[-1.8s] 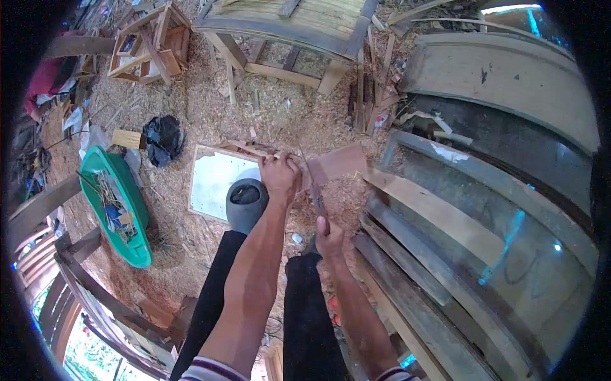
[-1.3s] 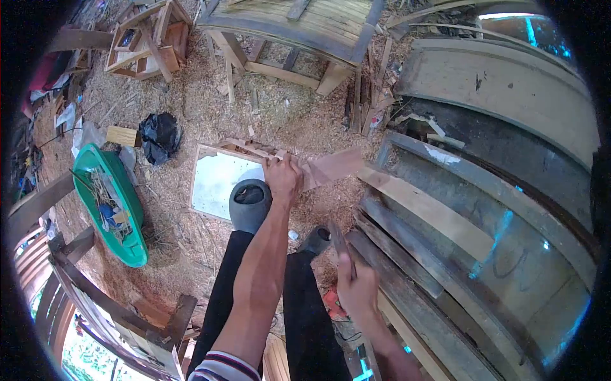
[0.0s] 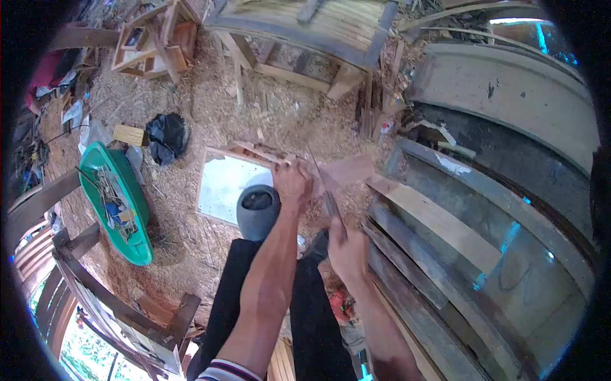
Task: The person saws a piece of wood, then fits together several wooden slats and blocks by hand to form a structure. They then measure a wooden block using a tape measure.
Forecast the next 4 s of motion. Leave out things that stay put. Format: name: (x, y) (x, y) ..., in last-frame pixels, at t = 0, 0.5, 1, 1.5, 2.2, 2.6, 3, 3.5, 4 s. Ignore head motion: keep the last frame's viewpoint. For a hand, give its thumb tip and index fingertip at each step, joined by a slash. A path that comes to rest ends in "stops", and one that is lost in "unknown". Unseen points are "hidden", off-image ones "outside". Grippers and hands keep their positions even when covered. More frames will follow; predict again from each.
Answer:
hand saw: (327, 192) (341, 232) (341, 209) (342, 211) (335, 196) (336, 161) (328, 166) (359, 233) (434, 318)
short reddish wooden plank: (311, 181) (313, 182) (310, 185) (309, 184) (309, 184) (271, 198) (275, 202) (313, 252) (359, 353)
left hand: (302, 166)/(299, 162) (302, 170)/(298, 166) (299, 166)/(297, 166) (296, 166)/(295, 161) (297, 164)/(294, 162) (299, 166)/(296, 165) (295, 177)/(291, 169) (270, 240)/(259, 236) outside/(299, 355)
right hand: (336, 220)/(336, 234) (347, 247)/(347, 255) (359, 244)/(358, 264) (364, 239)/(359, 262) (343, 215)/(343, 229) (318, 193)/(328, 197) (317, 194)/(321, 196) (351, 259)/(354, 256) (409, 338)/(413, 337)

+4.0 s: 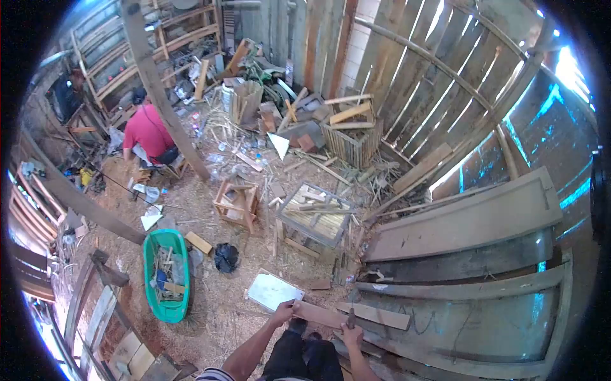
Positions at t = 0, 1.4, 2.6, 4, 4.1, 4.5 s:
hand saw: (351, 316) (382, 262) (350, 253) hidden hidden hidden
short reddish wooden plank: (320, 315) (349, 261) (327, 230) (268, 213) (261, 212) (253, 208)
left hand: (301, 305)/(302, 303) (332, 243)/(330, 247) (313, 218)/(309, 220) (250, 213)/(250, 215) (244, 211)/(245, 214) (249, 221)/(244, 222)
right hand: (343, 325)/(346, 330) (381, 279)/(382, 277) (353, 265)/(349, 266) (284, 209)/(287, 209) (277, 209)/(280, 209) (267, 206)/(269, 208)

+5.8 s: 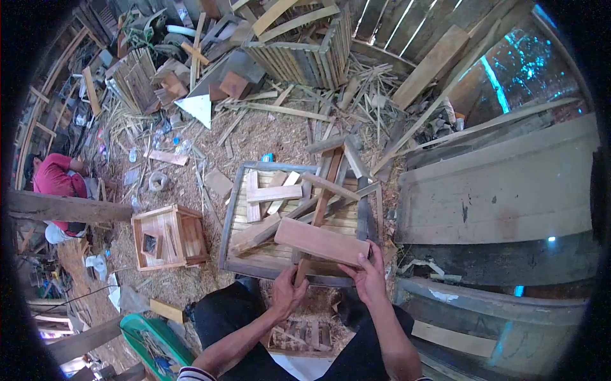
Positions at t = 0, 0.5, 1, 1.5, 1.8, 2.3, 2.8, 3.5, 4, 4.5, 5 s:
short reddish wooden plank: (322, 242) (328, 221) (303, 244) (295, 260) (271, 260) (258, 276) (253, 276) (262, 274) (246, 270) (243, 250) (245, 237)
arrow-shaped wooden frame with crossbar: (325, 195) (325, 202) (314, 226) (309, 222) (310, 214) (300, 235) (303, 237) (317, 222) (330, 254) (347, 248) (350, 244)
left hand: (307, 282)/(299, 268) (310, 276)/(297, 268) (288, 285)/(287, 280) (278, 282)/(279, 278) (259, 268)/(255, 260) (259, 284)/(264, 279) (256, 282)/(264, 276) (270, 291)/(263, 274) (249, 293)/(243, 260) (246, 273)/(246, 239) (247, 259)/(230, 224)
right hand: (362, 255)/(367, 240) (355, 240)/(355, 226) (326, 260)/(323, 246) (307, 291)/(315, 267) (297, 291)/(298, 271) (282, 305)/(279, 284) (277, 308)/(273, 286) (296, 258)/(281, 250) (288, 265)/(272, 258) (297, 248)/(283, 238) (308, 241)/(291, 229)

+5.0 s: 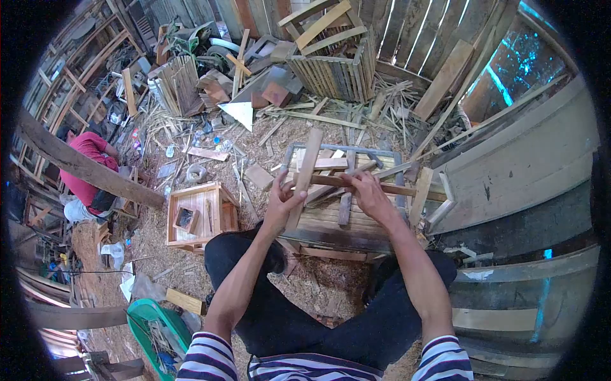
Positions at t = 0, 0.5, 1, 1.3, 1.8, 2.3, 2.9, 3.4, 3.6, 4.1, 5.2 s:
short reddish wooden plank: (305, 177) (306, 187) (302, 187) (302, 188) (297, 189) (293, 198) (293, 217) (292, 211) (290, 207) (275, 190) (277, 194)
arrow-shaped wooden frame with crossbar: (396, 190) (391, 195) (389, 196) (388, 197) (384, 199) (383, 205) (379, 210) (378, 206) (377, 198) (385, 164) (377, 168)
left hand: (306, 194)/(289, 170) (308, 198)/(297, 178) (306, 198)/(295, 180) (306, 198)/(295, 181) (300, 197)/(289, 182) (291, 202)/(293, 197) (292, 215)/(295, 215) (293, 212)/(297, 213) (289, 209)/(293, 208) (274, 199)/(277, 188) (277, 202)/(281, 193)
right hand: (359, 189)/(345, 176) (359, 192)/(343, 176) (354, 195)/(341, 180) (347, 194)/(341, 182) (346, 199)/(338, 186) (340, 210)/(335, 198) (396, 195)/(398, 186) (409, 201)/(406, 209) (407, 198)/(404, 201) (418, 177)/(418, 174) (410, 179)/(411, 173)

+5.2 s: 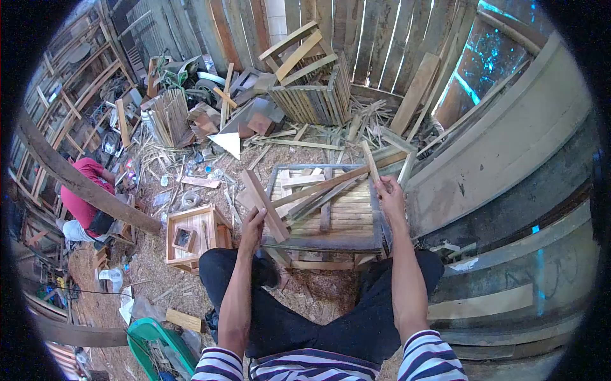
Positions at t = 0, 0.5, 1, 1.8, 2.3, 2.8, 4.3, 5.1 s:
short reddish wooden plank: (264, 206) (262, 205) (262, 206) (267, 213) (261, 223) (260, 226) (265, 234) (260, 234)
arrow-shaped wooden frame with crossbar: (347, 176) (345, 176) (344, 176) (343, 185) (337, 207) (336, 206) (323, 209) (323, 209)
left hand: (264, 212)/(268, 205) (261, 210)/(264, 207) (262, 211)/(262, 203) (266, 217)/(263, 211) (260, 223)/(263, 227) (258, 226)/(261, 231) (262, 243)/(266, 240) (255, 231)/(265, 239)
right hand: (377, 181)/(378, 177) (374, 181)/(375, 178) (376, 181)/(376, 178) (374, 186)/(375, 185) (363, 204)/(364, 206) (361, 212)/(366, 207) (269, 249)/(271, 241) (266, 252)/(271, 243)

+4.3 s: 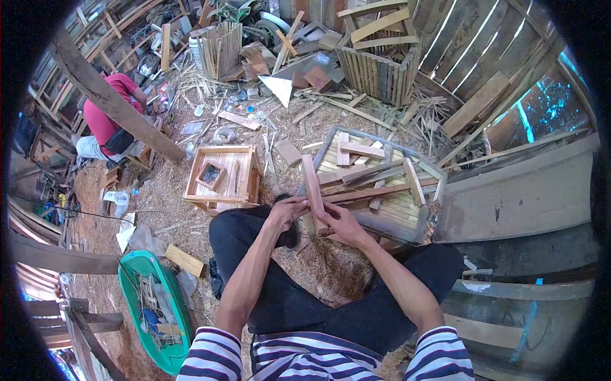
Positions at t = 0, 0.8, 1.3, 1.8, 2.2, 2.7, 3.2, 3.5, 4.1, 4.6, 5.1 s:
short reddish wooden plank: (314, 194) (312, 194) (314, 183) (313, 181) (319, 183) (315, 181) stops
arrow-shaped wooden frame with crossbar: (384, 190) (384, 190) (384, 190) (401, 179) (404, 184) (394, 201) stops
long thin gray wooden slat: (372, 177) (372, 177) (372, 177) (372, 177) (372, 177) (372, 177) (372, 177) (372, 177) (372, 177) (372, 177) (400, 176)
left hand: (305, 203)/(309, 201) (308, 189)/(314, 200) (315, 184)/(310, 184) (313, 182)/(310, 171) (320, 185)/(315, 176) (317, 183)/(314, 183) (318, 188)/(315, 188) (316, 187)/(314, 186) (314, 187)/(310, 186) (315, 186)/(314, 187) (317, 187)/(311, 181)
right hand: (319, 213)/(318, 204) (316, 216)/(318, 207) (397, 190)/(392, 196) (410, 176)/(405, 177) (405, 181)/(406, 179) (396, 198)/(394, 201) (398, 205)/(394, 197) (396, 203)/(392, 199) (394, 202)/(393, 199) (390, 195)/(389, 189) (396, 175)/(391, 169)

